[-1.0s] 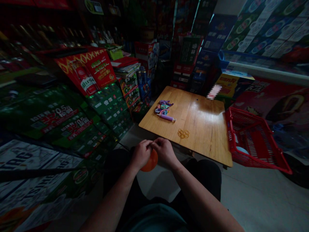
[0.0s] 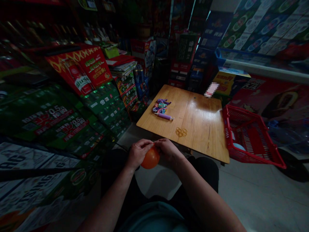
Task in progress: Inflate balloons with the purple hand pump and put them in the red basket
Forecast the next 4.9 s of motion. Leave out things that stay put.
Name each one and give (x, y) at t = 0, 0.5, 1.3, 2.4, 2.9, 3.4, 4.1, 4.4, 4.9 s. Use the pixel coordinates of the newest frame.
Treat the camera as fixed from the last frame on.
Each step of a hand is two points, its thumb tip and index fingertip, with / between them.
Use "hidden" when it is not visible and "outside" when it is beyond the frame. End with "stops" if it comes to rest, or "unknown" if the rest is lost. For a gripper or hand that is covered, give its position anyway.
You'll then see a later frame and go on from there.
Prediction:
orange balloon: (150, 158) (149, 160) (148, 163) (150, 162) (155, 159) (153, 159) (155, 158) (169, 138) (218, 134)
left hand: (152, 145)/(153, 144) (153, 147)/(155, 146) (151, 146)/(153, 144) (153, 148)/(153, 145) (151, 147)/(156, 144) (151, 147)/(155, 145) (158, 146)/(161, 145) (161, 135)/(159, 131) (213, 135)/(207, 128)
right hand: (154, 145)/(156, 146) (156, 148)/(156, 148) (152, 145)/(151, 147) (154, 147)/(155, 147) (154, 145)/(155, 144) (153, 146)/(153, 146) (157, 147)/(156, 147) (180, 137)/(178, 137) (232, 139)/(230, 137)

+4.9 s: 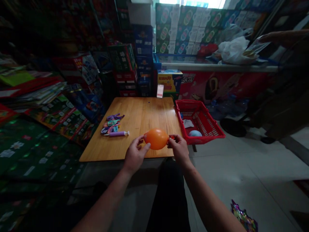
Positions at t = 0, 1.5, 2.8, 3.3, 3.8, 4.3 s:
orange balloon: (156, 139) (191, 127) hidden hidden hidden hidden
pink balloon: hidden hidden hidden (101, 128) (104, 134) (104, 136)
left hand: (149, 144)/(146, 136) (173, 135)/(172, 130) (88, 133)/(91, 132) (90, 132)/(99, 132) (98, 134)/(100, 132) (93, 134)/(95, 137)
right hand: (169, 138)/(170, 137) (193, 132)/(194, 131) (110, 125)/(110, 125) (104, 125)/(104, 126) (109, 135)/(111, 136) (116, 133)/(117, 136)

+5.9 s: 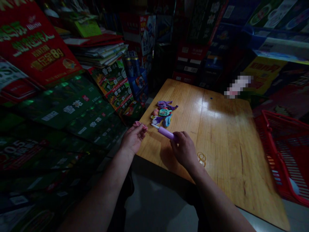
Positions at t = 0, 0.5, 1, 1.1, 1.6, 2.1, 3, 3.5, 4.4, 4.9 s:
pink balloon: (140, 126) (144, 126) (148, 128) (148, 127) (147, 126) (147, 125) (147, 127) (148, 128) (146, 128) (141, 124)
purple hand pump: (166, 133) (165, 140) (164, 140) (163, 140) (161, 140) (161, 140) (160, 139) (159, 140) (160, 138) (156, 131)
left hand: (144, 125)/(142, 124) (148, 127)/(146, 126) (153, 129)/(151, 127) (153, 130)/(151, 126) (151, 130)/(149, 125) (151, 130)/(149, 125) (152, 131)/(150, 127) (152, 132)/(151, 128) (150, 131)/(149, 128) (143, 125)/(142, 123)
right hand: (173, 139)/(173, 135) (175, 147)/(173, 141) (172, 147)/(172, 142) (171, 146)/(171, 144) (170, 148)/(169, 143) (168, 148)/(168, 145) (169, 146)/(167, 145) (170, 144)/(166, 150) (167, 147)/(167, 142) (182, 136)/(179, 137)

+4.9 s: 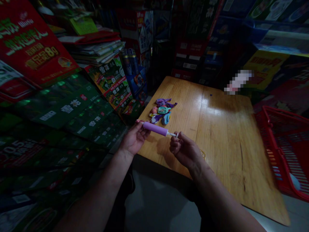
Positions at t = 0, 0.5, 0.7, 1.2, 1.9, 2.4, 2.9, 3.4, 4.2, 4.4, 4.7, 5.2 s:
pink balloon: (139, 122) (138, 121) (126, 117) (129, 123) (129, 123) (124, 121) (127, 124) (125, 122) (114, 121) (123, 124) (115, 122) (116, 122)
purple hand pump: (155, 129) (157, 127) (152, 125) (162, 130) (162, 130) (154, 125) (161, 129) (160, 128) (150, 124) (158, 129) (153, 125) (153, 125)
left hand: (141, 123)/(140, 121) (143, 123)/(141, 120) (140, 122)/(139, 118) (146, 127)/(147, 123) (147, 127)/(147, 122) (139, 121)/(141, 119) (145, 123)/(146, 121) (144, 123)/(146, 121) (136, 121)/(137, 118) (142, 124)/(145, 121) (140, 122)/(141, 119) (138, 122)/(140, 119)
right hand: (181, 134)/(178, 134) (181, 133)/(179, 131) (191, 134)/(190, 132) (183, 134)/(182, 132) (180, 135)/(179, 132) (186, 133)/(185, 130) (183, 134)/(183, 131) (184, 134)/(183, 131) (187, 132)/(187, 129) (181, 135)/(180, 132) (186, 132)/(186, 129) (184, 133)/(184, 129)

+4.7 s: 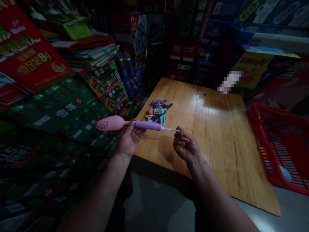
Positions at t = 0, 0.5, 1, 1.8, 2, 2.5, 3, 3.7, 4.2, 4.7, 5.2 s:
pink balloon: (111, 124) (111, 124) (119, 125) (116, 123) (118, 125) (119, 124) (119, 123) (108, 121) (109, 121) (119, 124) (111, 122)
purple hand pump: (148, 126) (148, 126) (156, 130) (152, 127) (153, 129) (154, 129) (154, 129) (146, 125) (145, 125) (155, 131) (147, 128)
left hand: (135, 123)/(136, 120) (133, 123)/(135, 120) (141, 126)/(143, 123) (137, 124)/(138, 122) (139, 125)/(140, 122) (139, 126)/(140, 123) (139, 125)/(140, 123) (132, 123)/(134, 120) (132, 123)/(134, 121) (141, 127)/(143, 125) (135, 125)/(136, 122)
right hand: (180, 131)/(180, 128) (178, 132)/(178, 128) (172, 134)/(172, 131) (178, 132)/(178, 129) (175, 133)/(175, 130) (175, 133)/(175, 130) (175, 132)/(174, 129) (178, 132)/(178, 129) (178, 132)/(178, 129) (172, 134)/(171, 131) (175, 133)/(175, 130)

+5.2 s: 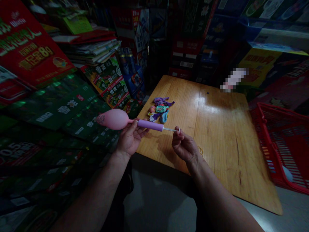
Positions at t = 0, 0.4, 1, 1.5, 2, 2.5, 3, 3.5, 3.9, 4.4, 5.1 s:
pink balloon: (113, 119) (109, 118) (119, 121) (119, 119) (124, 118) (128, 119) (126, 121) (112, 119) (123, 119) (119, 118) (122, 121)
purple hand pump: (150, 126) (148, 123) (155, 128) (154, 128) (157, 129) (160, 129) (160, 129) (151, 124) (158, 128) stops
left hand: (137, 122)/(139, 120) (135, 121)/(136, 118) (139, 124)/(141, 122) (140, 123)/(141, 121) (143, 124)/(144, 122) (146, 125)/(147, 123) (147, 126)/(148, 122) (137, 121)/(139, 119) (143, 124)/(144, 121) (141, 123)/(142, 121) (144, 124)/(145, 122)

